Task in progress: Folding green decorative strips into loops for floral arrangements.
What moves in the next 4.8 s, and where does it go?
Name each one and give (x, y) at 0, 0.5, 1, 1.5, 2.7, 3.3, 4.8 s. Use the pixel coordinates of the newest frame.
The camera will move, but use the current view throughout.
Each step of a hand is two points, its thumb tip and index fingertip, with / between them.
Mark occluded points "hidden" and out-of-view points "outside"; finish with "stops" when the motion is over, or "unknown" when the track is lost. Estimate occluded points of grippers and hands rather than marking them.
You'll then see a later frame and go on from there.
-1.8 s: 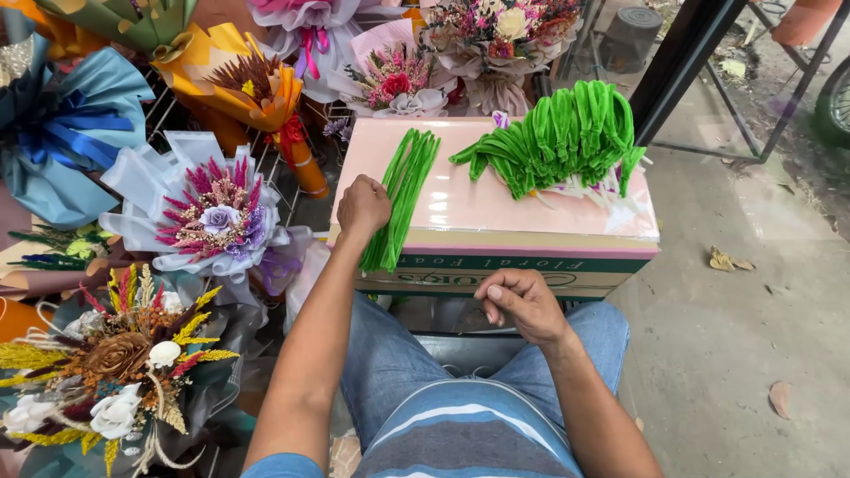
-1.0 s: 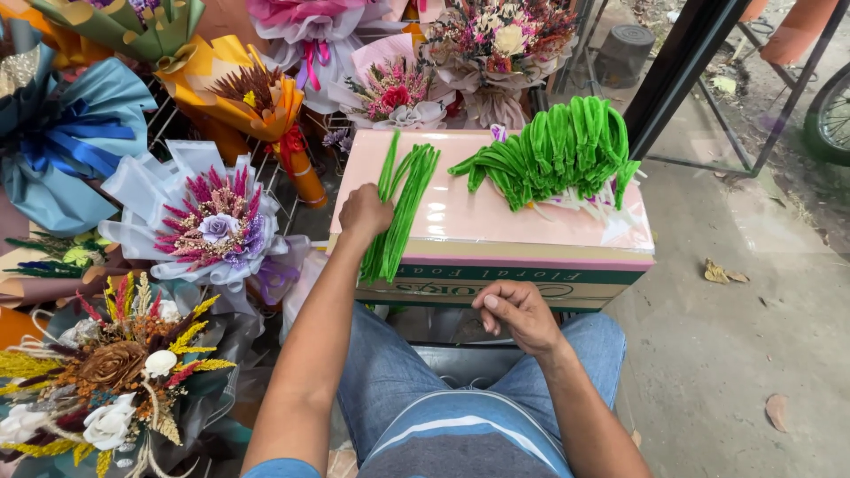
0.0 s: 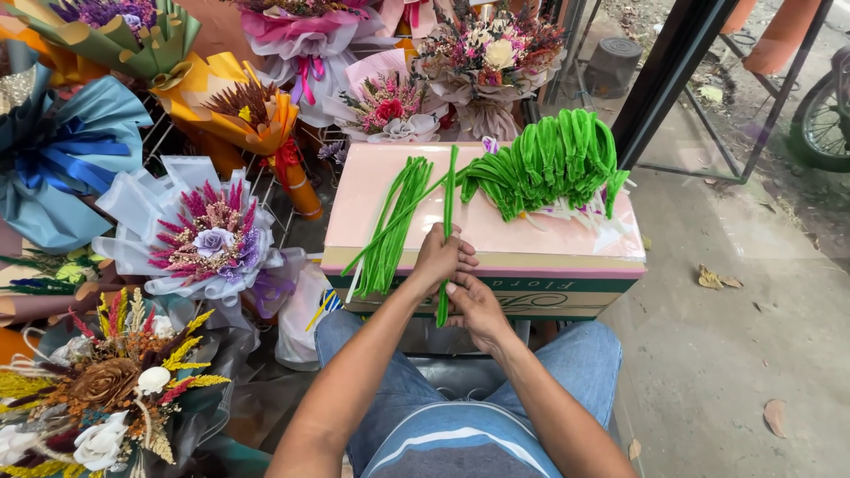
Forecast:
small bunch of green pipe cleaners: (448, 236) (483, 235) (485, 231) (476, 231) (423, 196) (447, 193) (488, 274)
green pipe cleaner with white tip: (376, 239) (376, 239) (372, 208) (376, 198) (368, 221) stops
left hand: (453, 231)/(459, 231) (435, 224)/(428, 214) (371, 202)/(372, 205) (394, 221)/(377, 210) (452, 251)/(468, 261) (458, 255)/(474, 259) (483, 286)/(487, 282)
right hand: (448, 285)/(443, 276) (475, 280)/(466, 280) (483, 281)/(472, 279) (479, 284)/(467, 282) (461, 300)/(450, 315) (454, 310)/(456, 317) (483, 267)/(476, 279)

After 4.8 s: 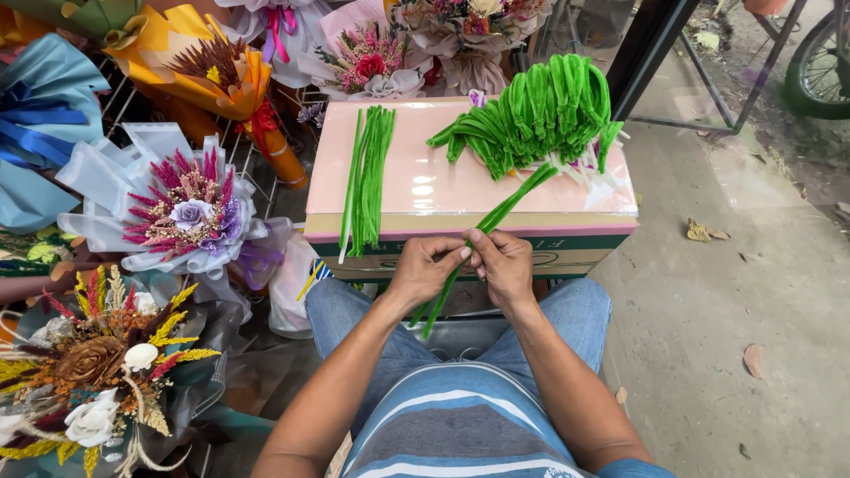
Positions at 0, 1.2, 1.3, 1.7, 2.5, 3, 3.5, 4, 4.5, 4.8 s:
small bunch of green pipe cleaners: (478, 236) (472, 243) (470, 246) (460, 262) (465, 262) (463, 261) (457, 242) hidden hidden hidden
left hand: (474, 249)/(478, 245) (456, 238)/(464, 242) (458, 237)/(466, 240) (464, 236)/(470, 233) (456, 235)/(455, 237) (453, 239)/(456, 246) (450, 237)/(452, 246) (469, 275)/(449, 284) (464, 281)/(447, 294) (461, 273)/(441, 291)
right hand: (473, 229)/(466, 242) (472, 222)/(461, 218) (468, 221)/(458, 217) (463, 217)/(449, 213) (466, 234)/(453, 232) (464, 244)/(450, 245) (458, 250)/(452, 238) (465, 281)/(483, 302) (460, 292)/(478, 311) (461, 285)/(463, 293)

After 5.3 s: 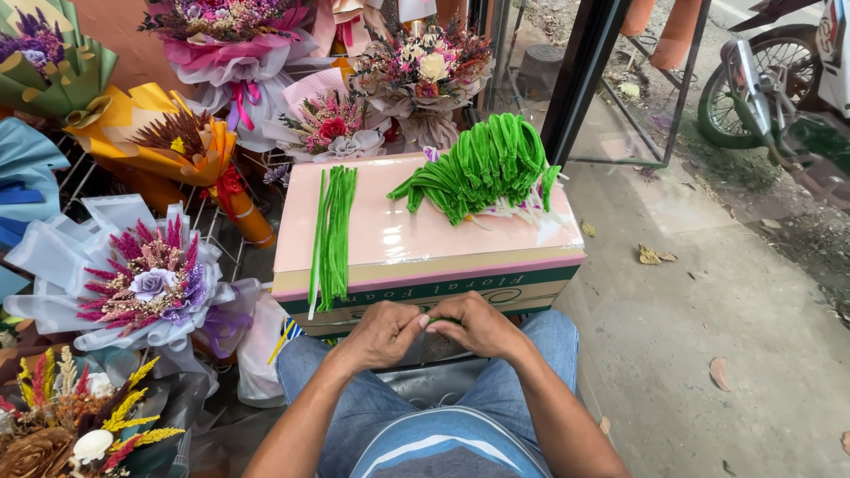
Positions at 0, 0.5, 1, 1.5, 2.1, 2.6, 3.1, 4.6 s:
small bunch of green pipe cleaners: hidden (433, 316) (427, 308) (433, 314) (487, 281) (414, 301) (406, 299) (443, 306)
left hand: (426, 316)/(407, 337) (421, 292)/(420, 288) (419, 284)/(417, 284) (420, 286)/(421, 285) (404, 284)/(402, 279) (395, 272)/(392, 269) (385, 265)/(381, 264) (436, 310)/(437, 306)
right hand: (425, 321)/(424, 328) (423, 299)/(422, 286) (431, 291)/(430, 285) (433, 282)/(431, 281) (511, 253)/(514, 249) (447, 305)/(448, 306) (447, 317)/(445, 318) (443, 303)/(432, 268)

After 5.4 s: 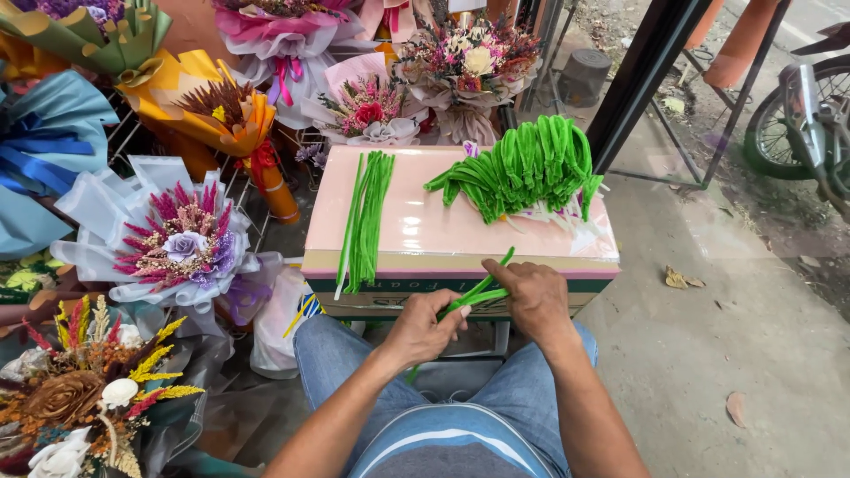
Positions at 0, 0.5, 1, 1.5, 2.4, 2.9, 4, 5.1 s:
small bunch of green pipe cleaners: (467, 300) (468, 284) (480, 303) (483, 288) (458, 290) (464, 319) (459, 292) (458, 309)
left hand: (465, 311)/(469, 313) (463, 292)/(471, 304) (475, 311)/(473, 339) (460, 301)/(468, 301) (451, 285)/(456, 286) (456, 307)/(457, 310) (462, 303)/(469, 302) (450, 295)/(458, 289)
right hand: (516, 280)/(487, 267) (482, 296)/(492, 271) (480, 299)/(470, 292) (486, 279)/(483, 304) (461, 293)/(455, 295) (462, 314)/(459, 304) (466, 277)/(472, 310) (459, 291)/(460, 302)

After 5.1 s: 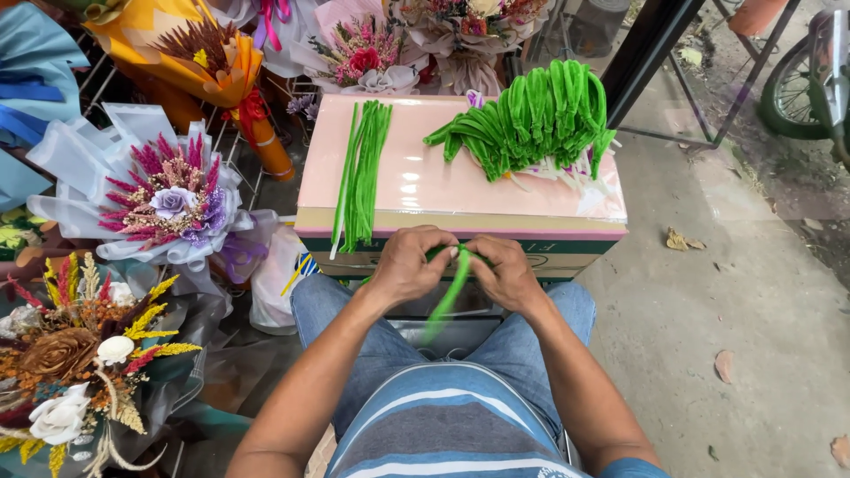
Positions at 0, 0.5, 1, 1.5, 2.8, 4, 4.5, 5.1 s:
small bunch of green pipe cleaners: (460, 266) (463, 245) (473, 266) (461, 266) (446, 279) (455, 281) (443, 281) (447, 276)
left hand: (452, 252)/(460, 246) (453, 250)/(457, 249) (455, 240)/(459, 238) (451, 249)/(452, 251) (454, 262)/(460, 272) (443, 233)/(445, 233) (440, 228)/(441, 228) (440, 227)/(437, 223)
right hand: (461, 247)/(462, 259) (463, 250)/(460, 232) (471, 235)/(466, 244) (467, 235)/(463, 234) (456, 245)/(453, 242) (464, 251)/(451, 257) (450, 255)/(436, 261) (454, 248)/(444, 253)

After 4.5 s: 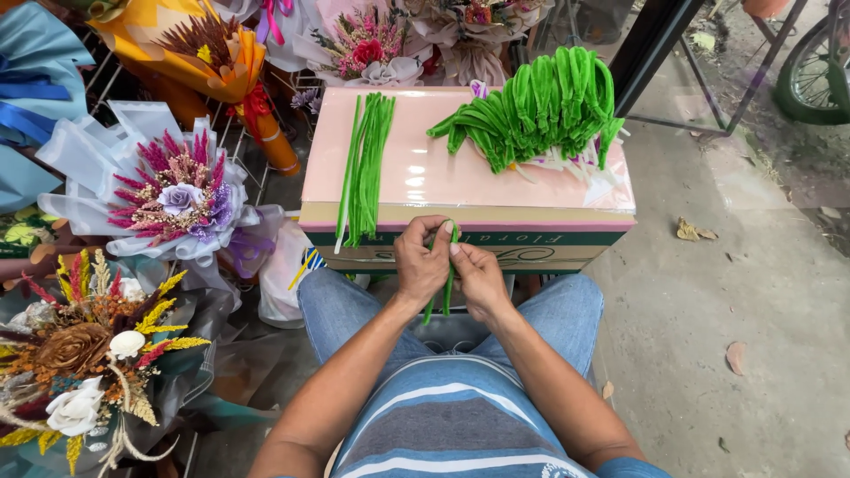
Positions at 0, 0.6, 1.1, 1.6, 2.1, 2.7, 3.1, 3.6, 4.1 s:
small bunch of green pipe cleaners: (448, 275) (452, 270) (456, 267) (445, 245) (438, 228) (452, 239) (453, 228) (452, 231) (449, 238)
left hand: (444, 222)/(445, 222) (444, 221)/(442, 217) (441, 221)/(440, 218) (436, 215)/(442, 220) (446, 218)/(464, 237) (406, 172)/(426, 179) (465, 231)/(478, 247) (473, 248)/(492, 255) (422, 196)/(443, 206)
right hand: (455, 249)/(441, 255) (459, 242)/(448, 247) (453, 245)/(438, 252) (447, 254)/(435, 266) (448, 261)/(437, 278) (466, 271)/(453, 289) (462, 265)/(452, 285) (460, 270)/(450, 289) (460, 272)/(447, 290)

